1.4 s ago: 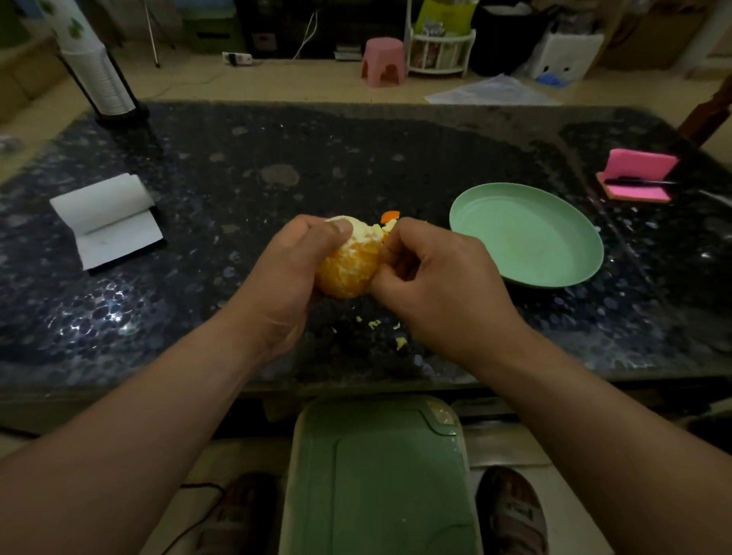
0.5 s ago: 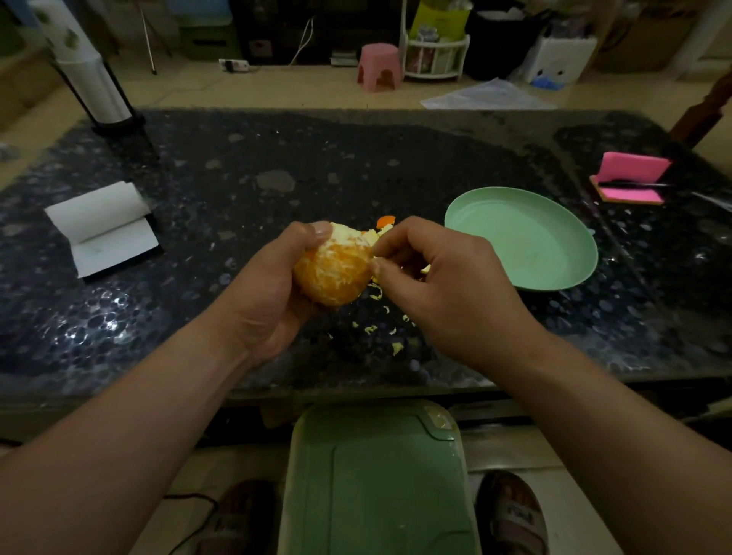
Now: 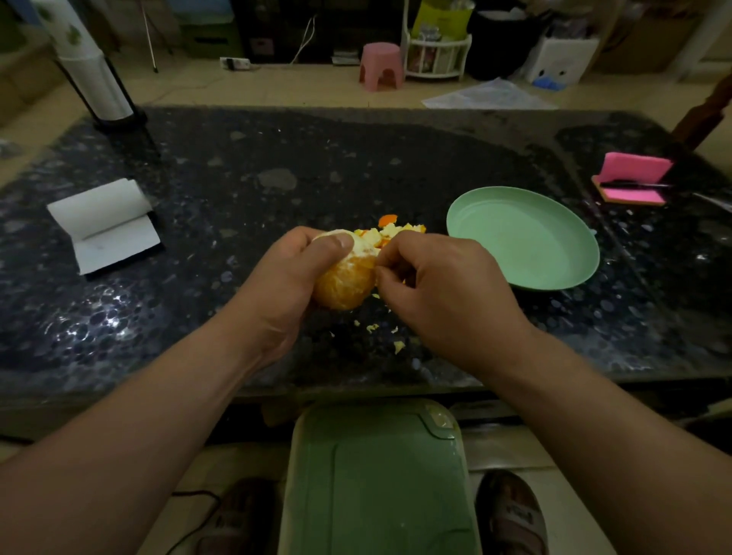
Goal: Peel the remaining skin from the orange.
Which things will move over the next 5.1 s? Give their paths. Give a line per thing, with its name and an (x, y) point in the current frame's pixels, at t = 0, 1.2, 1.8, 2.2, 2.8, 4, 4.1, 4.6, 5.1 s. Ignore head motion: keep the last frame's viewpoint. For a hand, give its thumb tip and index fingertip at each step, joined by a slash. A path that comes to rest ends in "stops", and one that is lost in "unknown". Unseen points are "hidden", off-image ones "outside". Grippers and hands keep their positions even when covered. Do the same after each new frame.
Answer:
partly peeled orange: (343, 270) (337, 262) (339, 250) (338, 249) (341, 250) (332, 238) (335, 237) (329, 236) (323, 242)
left hand: (344, 240)/(346, 246) (337, 221)/(347, 236) (363, 233)/(335, 223) (355, 219)/(329, 221) (368, 230)/(336, 225) (302, 206)/(364, 222) (306, 201)/(368, 223) (290, 201)/(360, 222) (306, 198)/(336, 220)
right hand: (380, 268)/(384, 273) (365, 263)/(371, 267) (373, 258)/(379, 277) (381, 262)/(375, 268) (380, 261)/(389, 275) (373, 245)/(382, 248) (374, 237)/(386, 244) (378, 235)/(378, 244) (387, 225)/(392, 220)

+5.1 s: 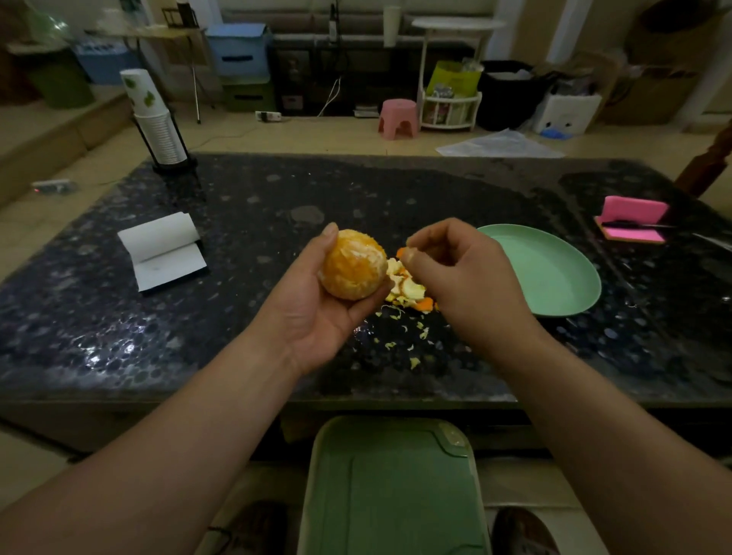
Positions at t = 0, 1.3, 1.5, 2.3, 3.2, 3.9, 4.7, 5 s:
partly peeled orange: (352, 264) (374, 255) (374, 255) (372, 256) (371, 256) (373, 257) (369, 253) (368, 246)
left hand: (342, 228)/(363, 247) (390, 246)/(376, 239) (394, 248)/(374, 237) (376, 239)/(378, 243) (376, 244)/(387, 244) (387, 254)/(375, 241) (381, 232)/(365, 238) (397, 246)/(355, 224)
right hand: (407, 251)/(411, 247) (409, 265)/(410, 270) (407, 264)/(409, 270) (408, 267)/(408, 264) (404, 257)/(406, 260) (411, 261)/(408, 270) (405, 259)/(405, 260) (406, 260)/(406, 271)

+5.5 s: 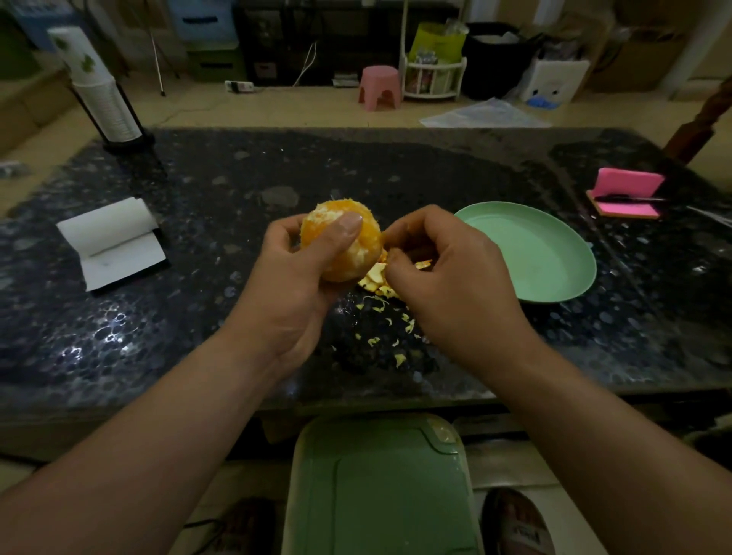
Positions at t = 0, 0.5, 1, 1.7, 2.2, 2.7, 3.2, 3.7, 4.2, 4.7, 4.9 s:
partly peeled orange: (341, 240) (334, 245) (336, 248) (337, 243) (326, 236) (332, 238) (333, 243) (326, 254) (333, 254) stops
left hand: (358, 218)/(328, 217) (367, 227)/(317, 220) (362, 232)/(315, 223) (353, 226)/(323, 223) (338, 209)/(318, 217) (364, 233)/(322, 210) (331, 224)/(344, 226) (340, 233)/(329, 237) (363, 249)/(329, 231) (349, 240)/(330, 231) (360, 244)/(329, 228)
right hand: (389, 255)/(386, 248) (378, 257)/(380, 255) (373, 251)/(386, 261) (380, 247)/(386, 253) (399, 232)/(374, 234) (380, 237)/(379, 251) (399, 231)/(384, 231) (360, 261)/(367, 272) (374, 263)/(375, 281) (373, 265)/(372, 275) (370, 261)/(373, 274)

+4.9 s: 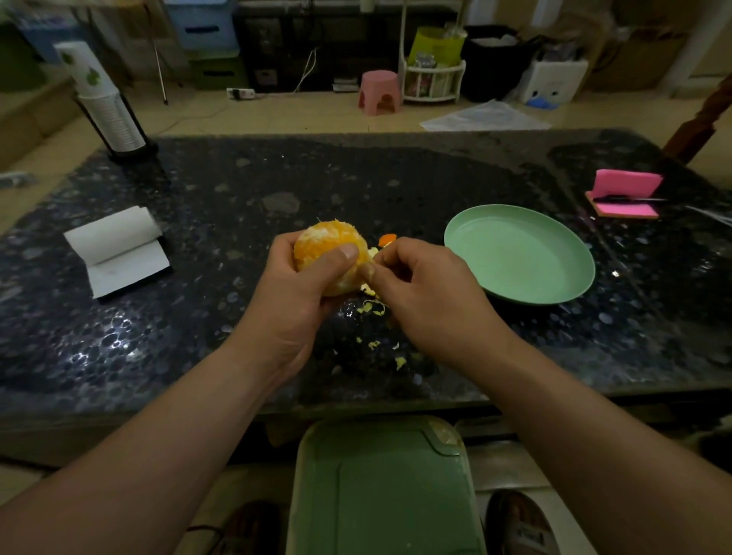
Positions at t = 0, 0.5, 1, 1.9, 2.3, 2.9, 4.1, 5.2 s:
left hand: (358, 250)/(328, 234) (365, 257)/(323, 231) (349, 248)/(323, 235) (312, 229)/(332, 231) (316, 242)/(330, 248) (343, 246)/(330, 243) (359, 252)/(323, 229) (350, 248)/(337, 239)
right hand: (368, 267)/(371, 279) (371, 270)/(375, 284) (366, 269)/(369, 276) (388, 246)/(385, 259) (389, 274)/(383, 264) (368, 264)/(369, 258) (376, 260)/(374, 267) (382, 261)/(377, 262)

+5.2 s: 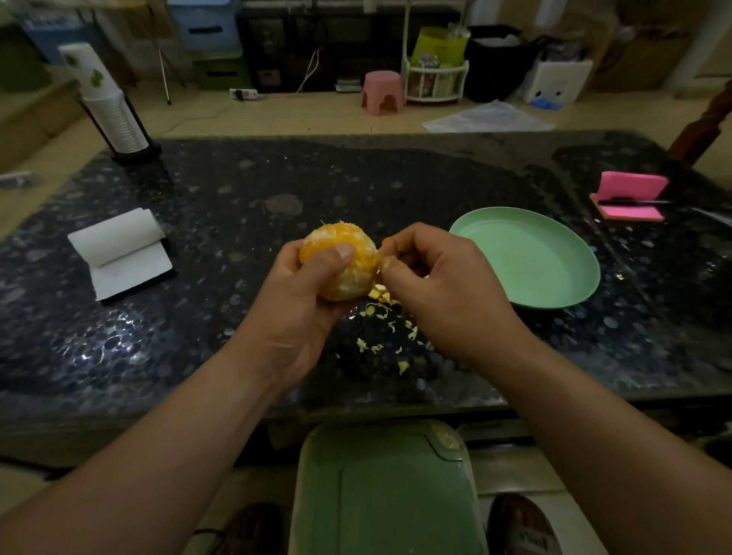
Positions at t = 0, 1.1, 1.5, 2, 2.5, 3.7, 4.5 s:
left hand: (354, 253)/(340, 242) (331, 238)/(355, 235) (336, 243)/(355, 239) (336, 242)/(365, 241) (322, 229)/(351, 232) (313, 239)/(340, 240) (342, 247)/(331, 235)
right hand: (386, 266)/(380, 267) (388, 255)/(386, 266) (379, 245)/(380, 266) (379, 262)/(383, 274) (390, 263)/(394, 272) (382, 263)/(389, 274) (376, 284)/(376, 299)

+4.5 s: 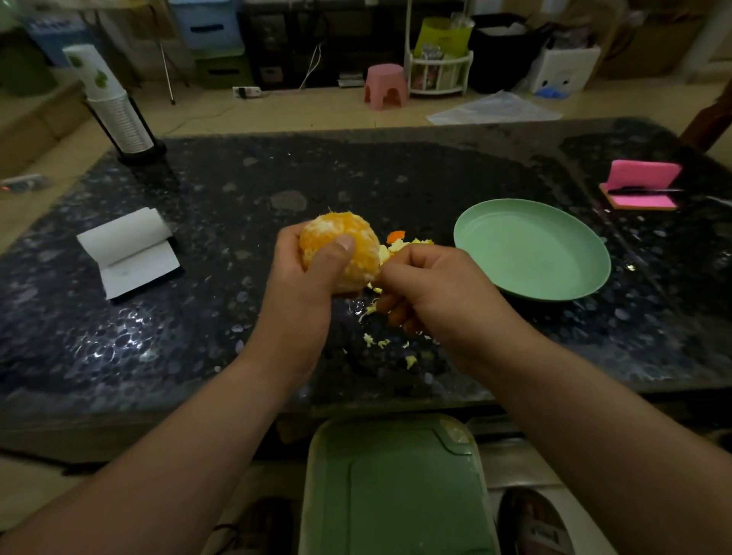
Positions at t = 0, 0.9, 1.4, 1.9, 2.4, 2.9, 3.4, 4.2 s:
partly peeled orange: (340, 252) (333, 256) (346, 265) (351, 273) (353, 268) (347, 263) (351, 266) (349, 269)
left hand: (346, 242)/(336, 230) (309, 229)/(348, 236) (334, 238)/(354, 242) (349, 248)/(358, 252) (341, 241)/(364, 246) (329, 238)/(359, 239) (335, 244)/(363, 241) (338, 241)/(364, 247)
right hand: (381, 278)/(382, 293) (396, 279)/(392, 271) (387, 264)/(383, 260) (389, 275)/(399, 282) (391, 268)/(398, 274) (384, 271)/(389, 271) (391, 274)/(398, 283) (387, 268)/(385, 263)

